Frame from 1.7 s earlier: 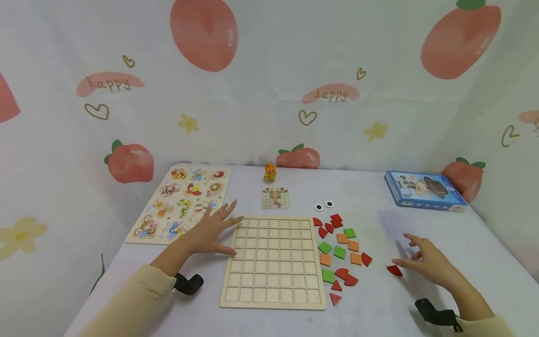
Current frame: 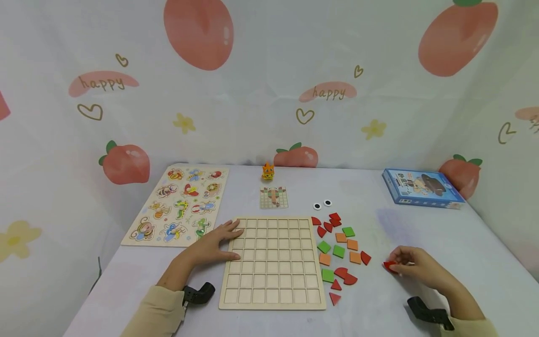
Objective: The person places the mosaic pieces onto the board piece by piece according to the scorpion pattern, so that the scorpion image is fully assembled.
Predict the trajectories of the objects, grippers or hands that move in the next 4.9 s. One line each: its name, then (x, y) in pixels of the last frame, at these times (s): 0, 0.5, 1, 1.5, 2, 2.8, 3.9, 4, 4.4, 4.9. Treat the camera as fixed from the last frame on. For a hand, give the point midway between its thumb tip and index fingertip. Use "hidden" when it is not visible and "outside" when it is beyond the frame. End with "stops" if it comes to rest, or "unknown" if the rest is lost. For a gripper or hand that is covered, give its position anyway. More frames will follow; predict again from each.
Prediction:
red quarter-circle tile: (390, 265) (375, 249) (361, 242) (337, 235) (306, 223) (293, 223) stops
right hand: (388, 267) (369, 251) (355, 243) (334, 233) (304, 222) (291, 222) stops

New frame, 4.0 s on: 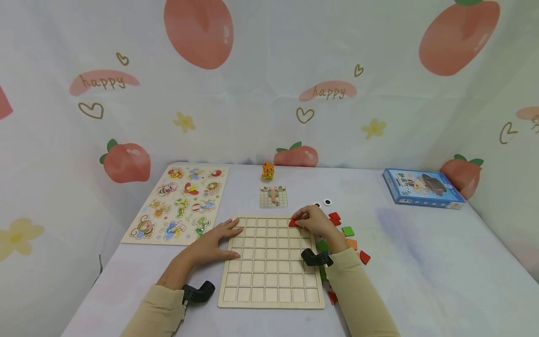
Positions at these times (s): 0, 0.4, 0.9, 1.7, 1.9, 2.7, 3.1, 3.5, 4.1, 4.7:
right hand: (291, 222) (291, 222) (293, 222) (319, 220) (327, 221) (351, 242) (361, 254) stops

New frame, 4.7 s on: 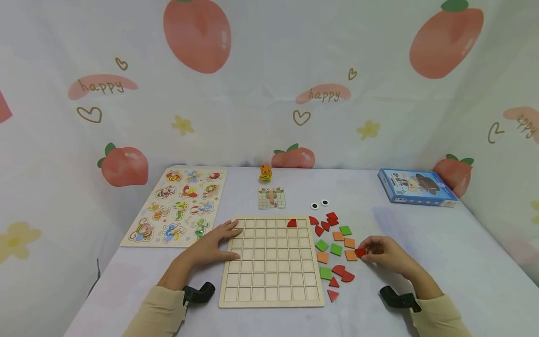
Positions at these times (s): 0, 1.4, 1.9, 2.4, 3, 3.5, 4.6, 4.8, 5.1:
red quarter-circle tile: (360, 252) (332, 226) (309, 224) (303, 229) stops
right hand: (358, 256) (329, 227) (308, 225) (300, 229) (298, 231) (298, 231) (303, 230) (312, 230) (322, 236)

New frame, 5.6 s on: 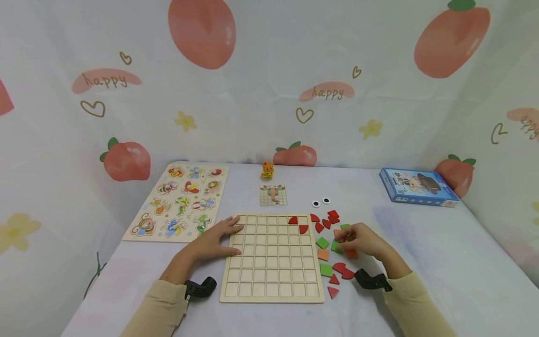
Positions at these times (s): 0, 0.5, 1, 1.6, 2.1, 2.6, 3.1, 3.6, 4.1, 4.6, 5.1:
green square tile: (337, 247) (337, 247) (336, 247) (336, 247) (318, 237) (300, 230) (295, 228) stops
right hand: (333, 246) (334, 250) (334, 251) (335, 247) (317, 236) (298, 230) (292, 228) (292, 228) (292, 228) (309, 217) (328, 208)

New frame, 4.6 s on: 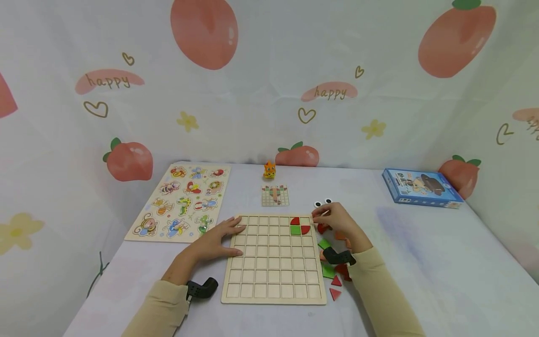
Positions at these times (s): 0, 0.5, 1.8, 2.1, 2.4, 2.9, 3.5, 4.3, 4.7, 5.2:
red quarter-circle tile: (335, 215) (335, 215) (334, 213) (332, 212) (322, 217) (308, 221) (297, 227) (283, 230) stops
right hand: (311, 218) (330, 209) (332, 214) (327, 211) (318, 215) (307, 218) (296, 228) (281, 228) stops

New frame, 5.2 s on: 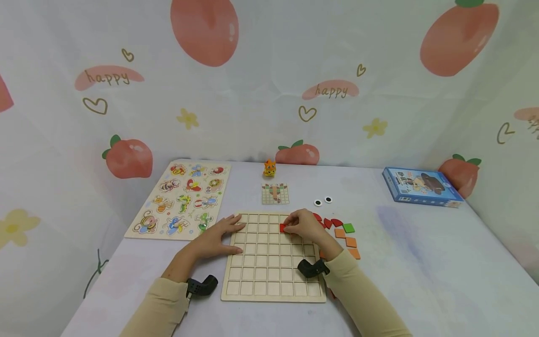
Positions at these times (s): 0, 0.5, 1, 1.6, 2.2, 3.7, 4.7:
orange square tile: (354, 253) (354, 253) (354, 253) (354, 253) (353, 253) (352, 252) (327, 236)
right hand: (282, 230) (292, 225) (312, 226) (337, 237) (349, 252) (345, 251) (321, 235)

